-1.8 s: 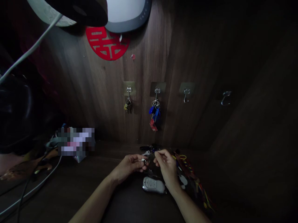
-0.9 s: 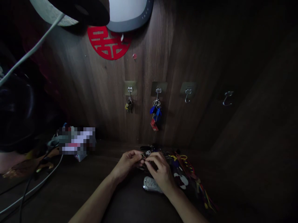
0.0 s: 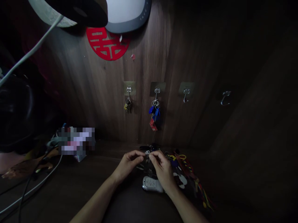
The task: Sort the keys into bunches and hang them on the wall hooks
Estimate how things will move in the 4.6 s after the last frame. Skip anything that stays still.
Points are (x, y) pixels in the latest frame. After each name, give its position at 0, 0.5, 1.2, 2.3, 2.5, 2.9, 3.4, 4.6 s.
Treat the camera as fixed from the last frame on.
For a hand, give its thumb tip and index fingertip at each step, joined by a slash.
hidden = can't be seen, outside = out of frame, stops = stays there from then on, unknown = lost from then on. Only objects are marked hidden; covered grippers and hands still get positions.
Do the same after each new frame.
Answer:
small brass key bunch: (145, 159) (139, 153) (128, 115) (128, 104) stops
left hand: (145, 158)/(145, 156) (138, 149)/(137, 150) (127, 111)/(127, 110) (124, 106)/(126, 103) (124, 117)/(125, 113) (133, 148)/(135, 145) (145, 170)/(151, 163) (141, 165)/(144, 161)
right hand: (151, 155)/(149, 157) (153, 154)/(150, 155) (152, 156)/(148, 158) (155, 157)/(152, 159) (156, 155)/(153, 157) (158, 153)/(155, 155) (163, 151)/(161, 151) (150, 157)/(149, 160)

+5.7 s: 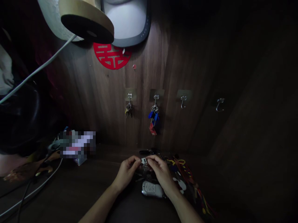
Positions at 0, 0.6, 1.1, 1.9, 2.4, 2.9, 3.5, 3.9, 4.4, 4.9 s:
silver key with angular head: (144, 162) (143, 161) (145, 160) (146, 161) (146, 162) (143, 169) (132, 152) (127, 119) (128, 109) (126, 111)
left hand: (141, 159)/(141, 167) (141, 159)/(140, 169) (144, 163)/(146, 167) (146, 166)/(147, 165) (145, 166)/(146, 165) (144, 165)/(144, 164) (135, 145)/(133, 149) (128, 110)/(128, 113) (130, 102)/(129, 104) (128, 107)/(127, 108)
right hand: (148, 159)/(145, 161) (144, 164)/(145, 165) (149, 159)/(148, 161) unknown

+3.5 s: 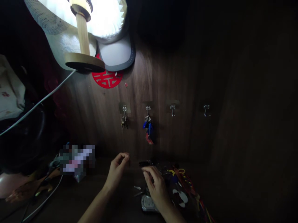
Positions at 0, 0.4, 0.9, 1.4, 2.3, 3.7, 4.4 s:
silver key with angular head: (128, 162) (122, 130) (124, 121) stops
bunch of round-headed silver keys: (140, 190) (140, 190) (140, 190) (140, 190) (140, 190) (136, 177) (142, 174)
left hand: (130, 155)/(129, 160) (122, 123)/(123, 125) (124, 115)/(124, 116) (123, 119)/(123, 120) (142, 177)/(144, 176) (139, 169)/(138, 173) (144, 176)/(148, 177)
right hand: (146, 172)/(141, 171) (148, 175)/(143, 173) (149, 176)/(143, 173) (151, 174)/(146, 172) (155, 170)/(150, 168) (146, 177)/(141, 172) (150, 168)/(149, 169)

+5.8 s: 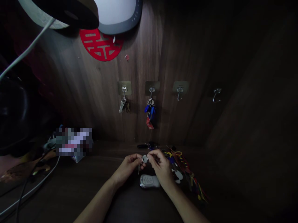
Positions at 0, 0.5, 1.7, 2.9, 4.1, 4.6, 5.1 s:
bunch of round-headed silver keys: (144, 160) (142, 161) (143, 170) (144, 172) (140, 162) (126, 129) (126, 103)
left hand: (145, 158)/(145, 163) (142, 156)/(143, 163) (145, 162)/(143, 170) (146, 164)/(142, 169) (138, 154)/(140, 159) (125, 127)/(127, 125) (126, 97)/(123, 95)
right hand: (149, 155)/(149, 157) (146, 159)/(146, 163) (145, 161)/(143, 165) (145, 162)/(144, 165) (146, 156)/(145, 160) stops

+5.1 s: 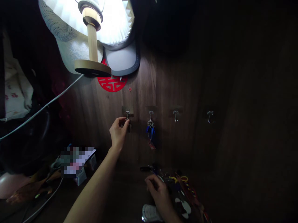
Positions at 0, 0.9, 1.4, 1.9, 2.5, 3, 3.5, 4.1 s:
silver car fob with mouse charm: (152, 214) (152, 214) (152, 214) (152, 214) (152, 214) (153, 212) (143, 197) (130, 180)
left hand: (129, 120)/(127, 119) (129, 130)/(123, 123) (129, 147)/(128, 143) (136, 178)/(138, 175) outside/(149, 199) outside/(147, 200) (135, 205)/(139, 191) (122, 185)/(126, 175)
right hand: (146, 179)/(145, 184) (145, 180)/(145, 185) (146, 181)/(145, 186) (146, 179)/(146, 183) (156, 173)/(155, 176) (162, 169)/(161, 170) (166, 167)/(165, 168) (164, 182)/(161, 183)

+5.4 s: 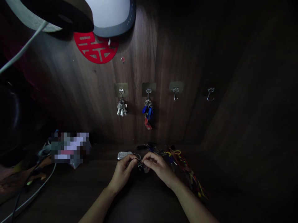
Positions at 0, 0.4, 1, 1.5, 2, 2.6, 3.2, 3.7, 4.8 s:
black-headed key on a ring: (141, 166) (142, 167) (150, 171) (167, 149) (180, 116) (175, 116) (172, 116) stops
black fob with blue key bunch: (146, 147) (146, 147) (146, 147) (146, 147) (146, 147) (146, 147) (146, 147) (147, 147) (143, 161)
left hand: (137, 159)/(139, 162) (136, 159)/(135, 164) (132, 155)/(133, 164) (134, 158)/(134, 167) (137, 157)/(135, 167) (137, 157)/(136, 167) (138, 158)/(136, 168) (138, 159)/(137, 167) (140, 165)/(143, 159)
right hand: (144, 160)/(143, 163) (141, 161)/(138, 169) (148, 152)/(146, 155) (164, 136)/(161, 138) (179, 102)/(177, 105) (177, 108)/(173, 111) (170, 130)/(165, 132) (152, 151)/(147, 143) (145, 158)/(143, 157)

